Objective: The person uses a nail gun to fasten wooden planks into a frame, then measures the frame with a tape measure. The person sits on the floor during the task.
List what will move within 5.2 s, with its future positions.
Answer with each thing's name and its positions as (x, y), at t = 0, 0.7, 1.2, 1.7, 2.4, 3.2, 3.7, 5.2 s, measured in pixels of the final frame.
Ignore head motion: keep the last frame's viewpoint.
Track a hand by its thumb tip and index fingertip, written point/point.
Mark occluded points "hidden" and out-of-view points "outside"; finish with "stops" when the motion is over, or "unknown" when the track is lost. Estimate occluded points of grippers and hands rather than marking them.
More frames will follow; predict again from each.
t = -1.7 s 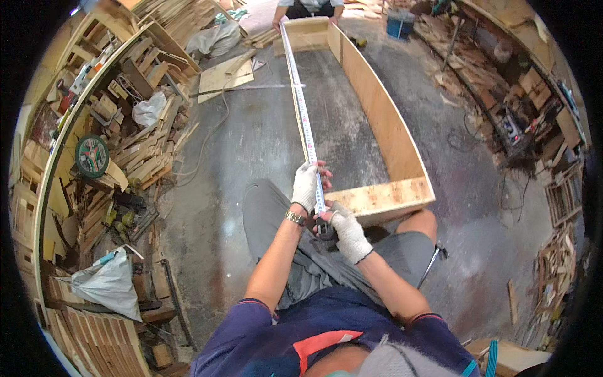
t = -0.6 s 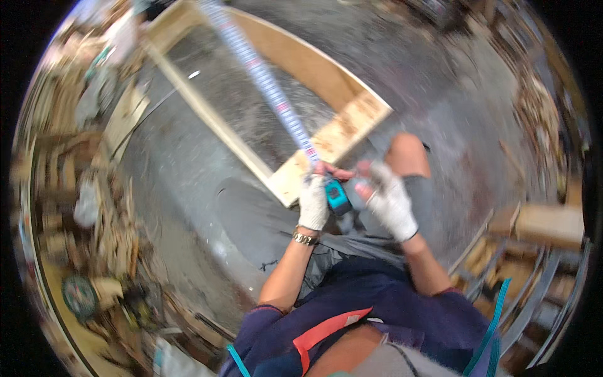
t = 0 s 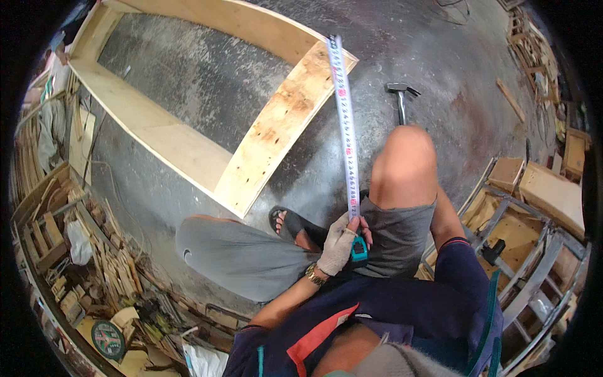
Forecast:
teal and black tape measure: (358, 249) (367, 327) outside outside outside outside stops
metal claw hammer: (401, 102) (452, 194) (466, 257) (325, 212) outside outside stops
long rectangular wooden frame: (203, 94) (203, 94) (203, 94) (203, 94) (203, 94) (203, 94) (203, 94) (161, 52)
left hand: (357, 217)/(365, 223) (351, 278)/(363, 282) (200, 349)/(213, 351) outside outside (155, 345)/(140, 323) (192, 310)/(183, 295) (196, 194)/(213, 188)
right hand: (403, 134)/(408, 138) (450, 215)/(456, 210) (473, 276)/(485, 269) (366, 240)/(384, 194) outside (385, 288)/(387, 278) (118, 57)/(153, 26) (97, 265)/(117, 254)

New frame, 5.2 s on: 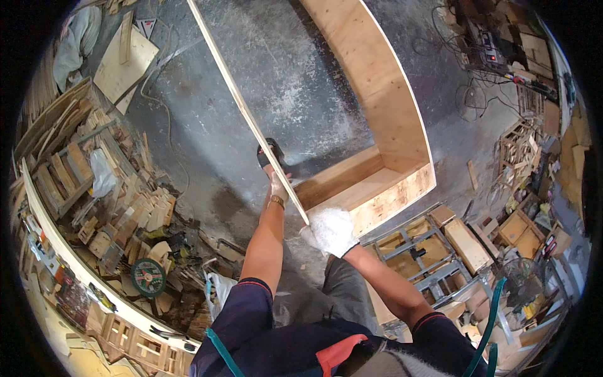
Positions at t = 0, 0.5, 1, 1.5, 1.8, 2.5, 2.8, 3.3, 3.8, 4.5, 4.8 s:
long rectangular wooden frame: (325, 104) (304, 90) (282, 86) (276, 88) (279, 78) (262, 44) stops
left hand: (276, 170)/(288, 170) (262, 181)/(270, 177) (336, 194)/(328, 186) (358, 174)/(348, 168) (382, 156)/(369, 149) (334, 223)/(314, 209) (313, 228)/(301, 223) (304, 275)/(304, 276) (409, 230)/(401, 228) (415, 190)/(402, 187) (452, 118)/(436, 108)
right hand: (305, 229)/(316, 224) (345, 214)/(360, 214) (381, 152)/(381, 159) (393, 152)/(392, 150) (382, 225)/(379, 224) (389, 253)/(379, 253) (402, 267)/(395, 266) (432, 239)/(426, 239) (477, 210)/(474, 207) (475, 199)/(473, 202) (488, 181)/(485, 182)

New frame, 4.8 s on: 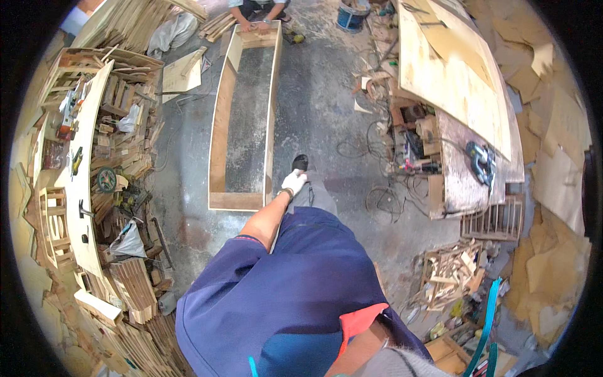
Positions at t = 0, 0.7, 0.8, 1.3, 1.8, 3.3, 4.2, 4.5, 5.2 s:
left hand: (305, 176)/(300, 171) (261, 144)/(259, 150) (268, 141)/(266, 146) (300, 162)/(298, 169) (319, 157)/(318, 164) (267, 73)/(258, 75) (317, 23)/(316, 27) (371, 7)/(367, 1) (404, 27)/(414, 25)
right hand: (357, 253)/(356, 255) (380, 95)/(385, 93) (390, 77)/(400, 76) (403, 77)/(416, 76) (401, 79)/(416, 77) (412, 91)/(424, 90) (399, 92)/(413, 92) (407, 67)/(409, 71) (408, 64)/(400, 61)

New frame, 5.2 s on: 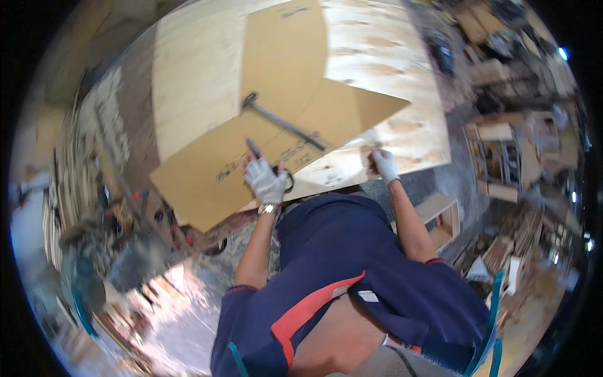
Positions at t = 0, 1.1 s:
left hand: (282, 165)/(259, 151) (264, 179)/(245, 177)

